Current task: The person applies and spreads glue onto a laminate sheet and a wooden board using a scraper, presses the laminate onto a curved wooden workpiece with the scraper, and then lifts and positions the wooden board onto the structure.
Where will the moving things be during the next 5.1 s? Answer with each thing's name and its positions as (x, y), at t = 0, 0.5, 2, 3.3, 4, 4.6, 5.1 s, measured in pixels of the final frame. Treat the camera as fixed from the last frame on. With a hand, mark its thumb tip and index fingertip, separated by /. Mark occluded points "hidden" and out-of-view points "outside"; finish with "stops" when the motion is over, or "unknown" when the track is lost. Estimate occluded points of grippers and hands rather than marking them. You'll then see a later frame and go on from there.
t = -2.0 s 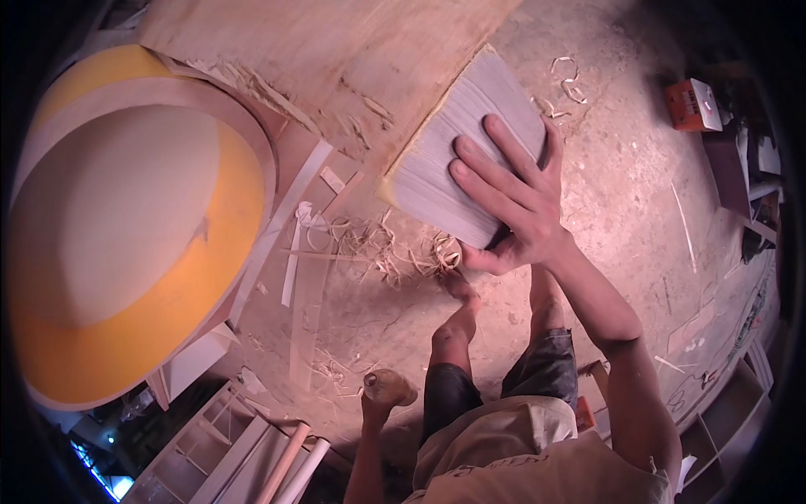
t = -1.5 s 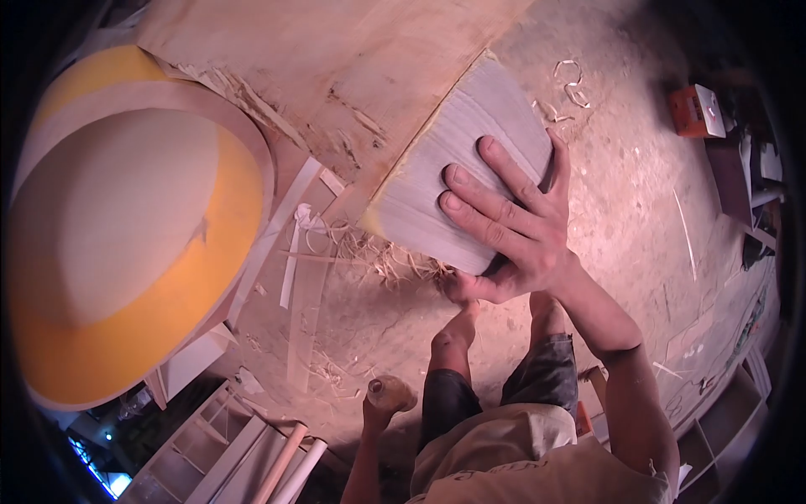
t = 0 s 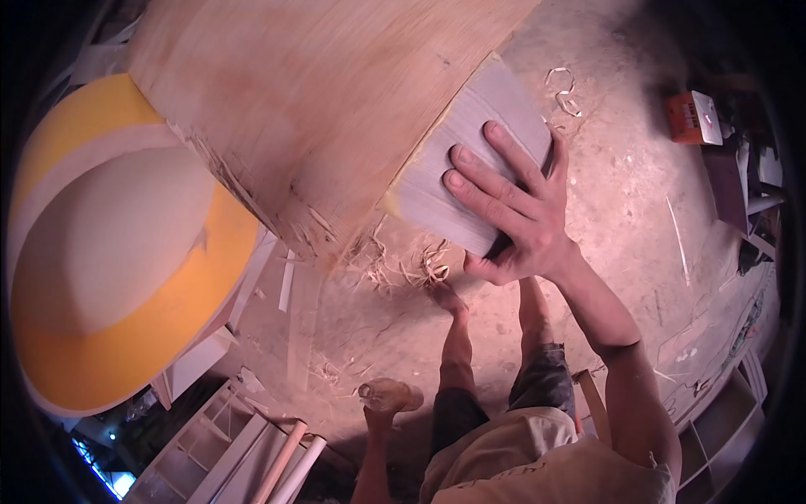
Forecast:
grey laminate scraper: (471, 157) (551, 89) (582, 25) (680, 50) outside outside outside
plastic glue bottle: (390, 396) (405, 395) (418, 372) (461, 326) (461, 275) (472, 282) (484, 271)
left hand: (405, 401)/(388, 388) (420, 399)/(402, 387) (435, 379)/(412, 363) (473, 337)/(455, 323) (481, 285)/(456, 264) (495, 291)/(469, 275) (507, 281)/(480, 265)
right hand: (470, 243)/(447, 178) (543, 172)/(542, 88) (579, 88)/(583, 15) (731, 91)/(676, 38) (606, 34)/outside (617, 31)/outside (643, 24)/outside

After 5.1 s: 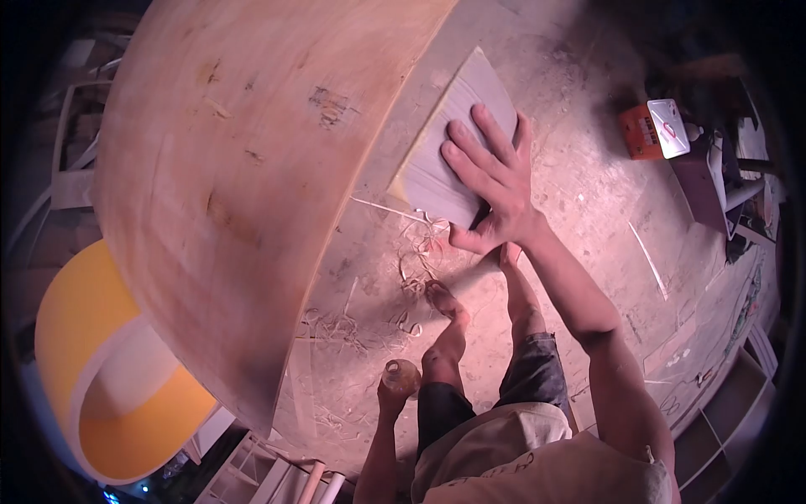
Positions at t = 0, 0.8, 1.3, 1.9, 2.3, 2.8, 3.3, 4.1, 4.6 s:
grey laminate scraper: (456, 145) (443, 114) (446, 109) (506, 38) (488, 32) (490, 37) outside outside outside
plastic glue bottle: (401, 377) (403, 362) (407, 359) (410, 357) (428, 350) (424, 349) (425, 345) (434, 336) (443, 280)
left hand: (418, 384)/(400, 370) (421, 369)/(403, 353) (423, 367)/(405, 349) (427, 366)/(406, 346) (446, 360)/(424, 339) (440, 358)/(421, 339) (443, 355)/(423, 335) (454, 345)/(430, 327) (463, 289)/(440, 273)
right hand: (455, 227)/(436, 147) (454, 192)/(422, 127) (455, 187)/(421, 129) (513, 111)/(491, 39) (504, 96)/(470, 37) (500, 104)/(467, 47) (532, 48)/outside (534, 43)/outside (567, 5)/outside

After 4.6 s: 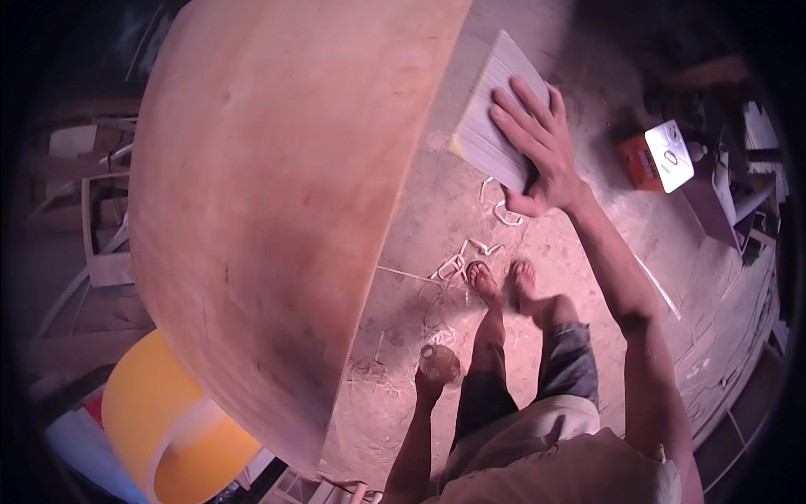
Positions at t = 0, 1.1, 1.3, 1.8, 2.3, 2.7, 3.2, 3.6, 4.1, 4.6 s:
grey laminate scraper: (502, 113) (475, 93) (479, 90) (514, 46) (497, 25) (502, 33) outside outside outside outside
plastic glue bottle: (438, 363) (451, 324) (455, 322) (467, 306) (483, 289) (483, 286) (502, 259) (512, 250) (514, 237) (525, 228)
left hand: (454, 371)/(437, 356) (469, 335)/(447, 317) (471, 334)/(449, 314) (483, 317)/(462, 297) (501, 301)/(479, 279) (498, 298)/(475, 275) (520, 271)/(497, 250) (534, 261)/(508, 239) (533, 249)/(506, 228) (544, 242)/(518, 217)
right hand: (500, 193)/(487, 105) (488, 157)/(458, 102) (496, 155)/(459, 103) (520, 98)/(498, 45) (517, 72)/(482, 35) (517, 78)/(481, 40) (534, 15)/outside (536, 14)/outside outside outside

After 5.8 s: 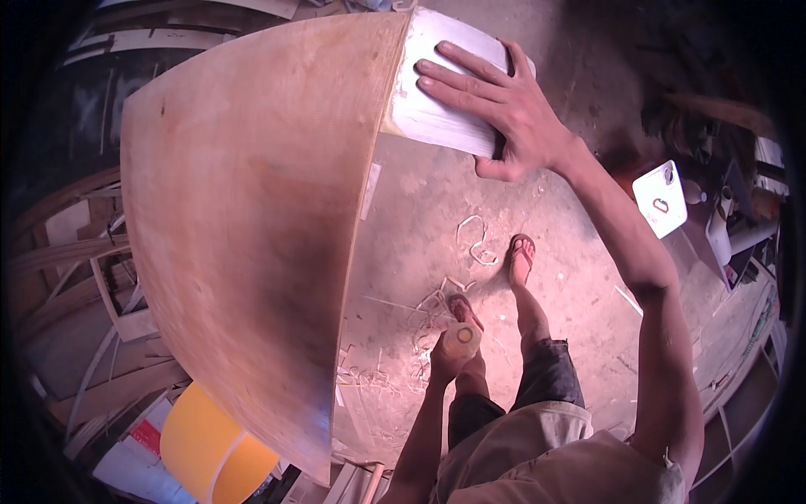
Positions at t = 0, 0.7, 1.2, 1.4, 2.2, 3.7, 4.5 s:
grey laminate scraper: (453, 83) (458, 77) (451, 75) (455, 71) (679, 135) hidden (345, 501)
plastic glue bottle: (461, 340) (464, 339) (467, 343) (467, 341) (403, 430) outside hidden
left hand: (477, 353)/(459, 327) (478, 352)/(459, 328) (483, 354)/(465, 330) (482, 354)/(463, 331) (420, 435)/(398, 410) (106, 498)/(106, 476) outside/(390, 498)

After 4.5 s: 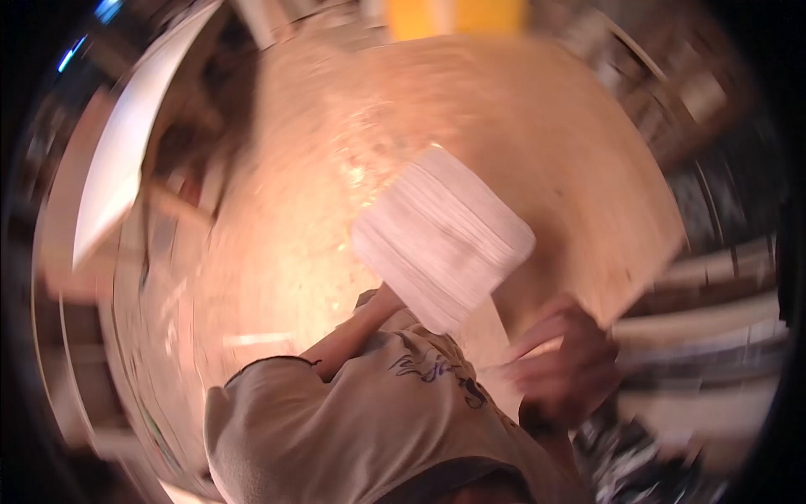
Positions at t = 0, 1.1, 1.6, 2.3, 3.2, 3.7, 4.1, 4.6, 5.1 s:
grey laminate scraper: (442, 237) outside outside hidden hidden hidden hidden hidden hidden
large plywood board: (554, 176) (554, 176) (554, 176) (554, 176) (554, 176) (544, 193) (536, 184) (556, 203) (558, 216)
left hand: (435, 286)/(427, 262) outside outside (341, 444)/(338, 440) (574, 400)/(570, 394) (565, 363)/(557, 364) (552, 359)/(553, 354) (540, 384)/(537, 381) (513, 396)/(513, 396)
right hand: (524, 402)/(524, 383) (262, 339)/(269, 336) (269, 335)/(280, 333) (415, 460)/(410, 443) (597, 320)/(591, 316) (670, 219)/(678, 215) (660, 198)/(656, 196) (674, 236)/(671, 231) (670, 251)/(670, 250)

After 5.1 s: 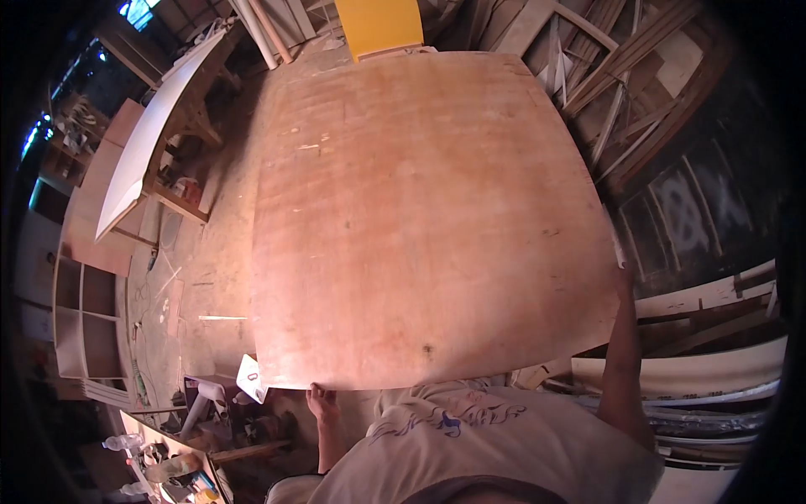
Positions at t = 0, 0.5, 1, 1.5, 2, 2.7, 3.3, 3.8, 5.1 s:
large plywood board: (422, 214) (424, 210) (431, 209) (468, 226) (579, 224) (536, 218) (512, 243) (498, 264) (428, 225)
left hand: (312, 383)/(313, 383) (271, 349)/(251, 355) (263, 347)/(255, 354) (295, 337)/(267, 334) (471, 193)/(443, 175) (478, 184)/(443, 173) (456, 195)/(424, 178) (452, 187)/(436, 159) (400, 435)/(397, 435)
right hand: (614, 264)/(618, 264) (610, 260)/(614, 259) (613, 251)/(615, 251) (614, 289)/(617, 283) (623, 255)/(606, 250) (598, 237)/(594, 233) (602, 262)/(595, 259) (604, 338)/(601, 326) (555, 393)/(552, 392)

